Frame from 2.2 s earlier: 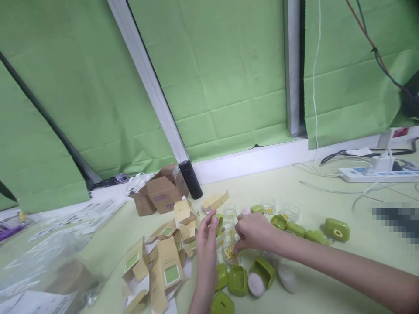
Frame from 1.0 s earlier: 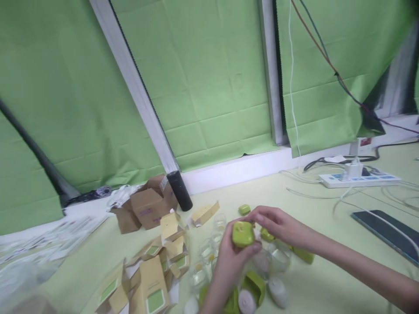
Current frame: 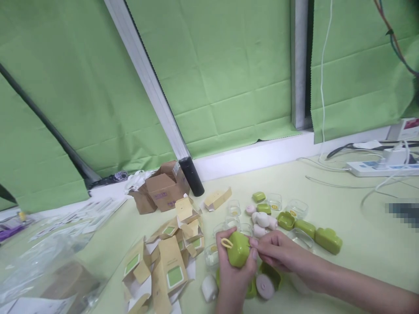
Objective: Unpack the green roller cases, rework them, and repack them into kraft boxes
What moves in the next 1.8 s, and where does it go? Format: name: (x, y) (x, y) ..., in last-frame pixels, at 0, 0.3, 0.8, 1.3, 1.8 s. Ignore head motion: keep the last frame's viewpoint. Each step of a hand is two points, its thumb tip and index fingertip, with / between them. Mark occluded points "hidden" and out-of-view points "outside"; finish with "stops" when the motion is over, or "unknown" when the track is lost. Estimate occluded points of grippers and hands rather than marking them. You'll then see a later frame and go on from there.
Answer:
green roller case with yellow loop: (238, 249) (243, 254) (236, 248) (243, 257) (239, 238)
pale pink roller: hidden hidden hidden (257, 265) (253, 245)
left hand: (253, 247)/(232, 235) (258, 261)/(241, 241) (248, 245)/(233, 235) (265, 259)/(239, 241) (233, 238)/(234, 223)
right hand: (249, 242)/(276, 266) (262, 227)/(290, 253) (245, 241)/(271, 264) (254, 241)/(281, 270) (250, 245)/(251, 232)

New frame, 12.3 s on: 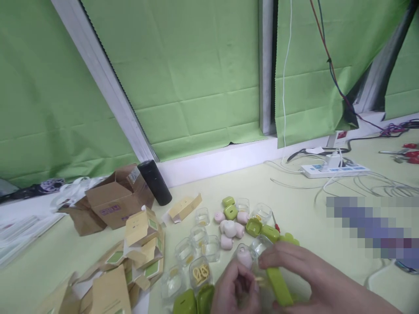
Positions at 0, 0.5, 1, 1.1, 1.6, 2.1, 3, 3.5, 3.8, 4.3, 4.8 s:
green roller case with yellow loop: (279, 286) (285, 277) stops
green roller case shell: hidden (238, 290) (238, 290) (238, 290) (238, 290) (238, 290) (230, 272) (244, 263) (247, 267) (254, 267) (264, 301)
pale pink roller: (230, 229) (230, 229) (237, 220) (237, 214) (228, 247) hidden hidden hidden hidden (227, 259) (227, 259)
yellow pull loop: hidden hidden hidden hidden (199, 276) (203, 256) (256, 232) (248, 263) (248, 270) (248, 282) (247, 294)
right hand: (283, 302)/(260, 272) (253, 250)/(247, 243) (232, 227)/(231, 219) (230, 225)/(228, 216) (231, 257)/(223, 253) (221, 280)/(210, 258) (256, 231)/(257, 238) (257, 269)/(249, 271) (259, 271)/(253, 273) (260, 266)/(256, 274) outside/(250, 282)

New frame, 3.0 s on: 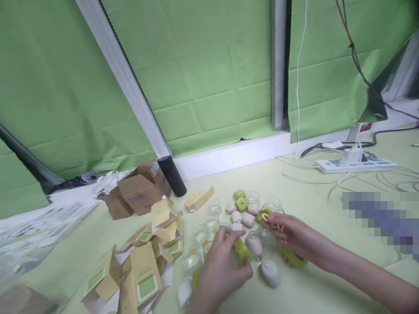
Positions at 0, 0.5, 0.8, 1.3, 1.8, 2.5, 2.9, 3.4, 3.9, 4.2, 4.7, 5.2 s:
green roller case shell: (242, 250) (254, 244) (256, 247) (263, 247) (272, 276) (298, 235) (290, 225) (249, 242) (262, 248) (263, 245) (268, 255) (281, 279)
yellow pull loop: (266, 218) (258, 242) (258, 248) (257, 258) (257, 267) hidden hidden hidden hidden hidden hidden (263, 271)
left hand: (245, 260)/(247, 240) (245, 237)/(256, 237) (249, 241)/(261, 241) (257, 249)/(261, 250) (267, 265)/(252, 273) (226, 233)/(225, 233) (260, 259)/(252, 234) (245, 243)/(248, 228) (267, 258)/(263, 245) (270, 261)/(264, 251) (265, 257)/(262, 260) (265, 281)/(259, 275)
right hand: (266, 217)/(267, 223) (266, 247)/(259, 248) (267, 250)/(262, 252) (268, 245)/(264, 252) (277, 288)/(259, 257) (301, 226)/(296, 211) (290, 241)/(291, 234) (269, 234)/(267, 232) (270, 252)/(264, 259) (272, 252)/(267, 257) (270, 253)/(272, 265) (281, 295)/(258, 271)

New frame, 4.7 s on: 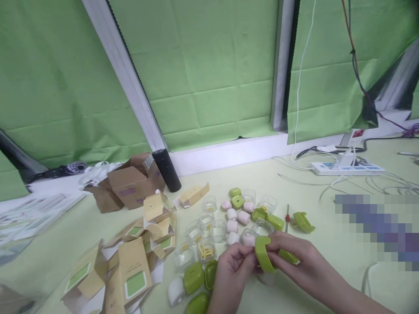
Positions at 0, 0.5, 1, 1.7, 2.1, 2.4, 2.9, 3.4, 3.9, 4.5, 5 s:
green roller case shell: (264, 254) (276, 278) (308, 242) stops
green roller case shell: (276, 222) (276, 222) (276, 222) (270, 216) (208, 234) (183, 244) (182, 235) (211, 250) (239, 247) (250, 249) (259, 261)
left hand: (260, 255)/(257, 259) (258, 279)/(253, 273) (213, 227)/(214, 230) (226, 231)/(228, 225) (198, 222)/(203, 210) (177, 234)/(186, 225) (173, 227)/(180, 220) (205, 233)/(211, 231) (227, 240)/(238, 237) (247, 254)/(251, 247) (257, 264)/(254, 270)
right hand: (265, 251)/(266, 263) (275, 293)/(252, 270) (306, 251)/(293, 232) (264, 216)/(258, 216) (210, 215)/(205, 215) (204, 248)/(207, 250) (209, 240)/(212, 239) (264, 242)/(264, 233) (253, 246)/(249, 243) (255, 252)/(250, 260) (258, 257)/(258, 266)

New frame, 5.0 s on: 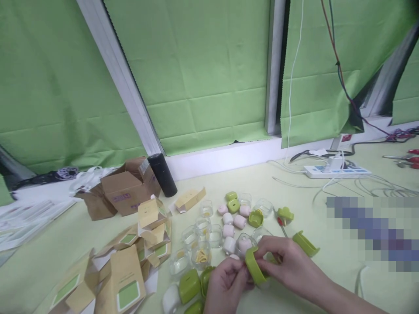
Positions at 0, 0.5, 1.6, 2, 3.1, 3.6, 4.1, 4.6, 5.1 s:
green roller case shell: (255, 265) (265, 288) (307, 222) stops
green roller case shell: (207, 280) (207, 280) (207, 280) (218, 278) (252, 254) (255, 259) (259, 262) (255, 279) hidden
yellow pull loop: hidden hidden (266, 225) (263, 236) hidden hidden hidden hidden hidden
left hand: (254, 269)/(251, 275) (261, 290)/(248, 285) (219, 256)/(217, 248) (232, 301)/(229, 268) (242, 253)/(250, 247) (250, 262)/(259, 260) (257, 268)/(259, 268) (254, 282)/(242, 279) (224, 274)/(226, 267)
right hand: (254, 262)/(255, 271) (265, 308)/(239, 276) (266, 226)/(260, 217) (263, 236)/(254, 226) (260, 254)/(257, 260) (262, 259)/(259, 267) (261, 259)/(261, 270) (265, 303)/(247, 267) unknown

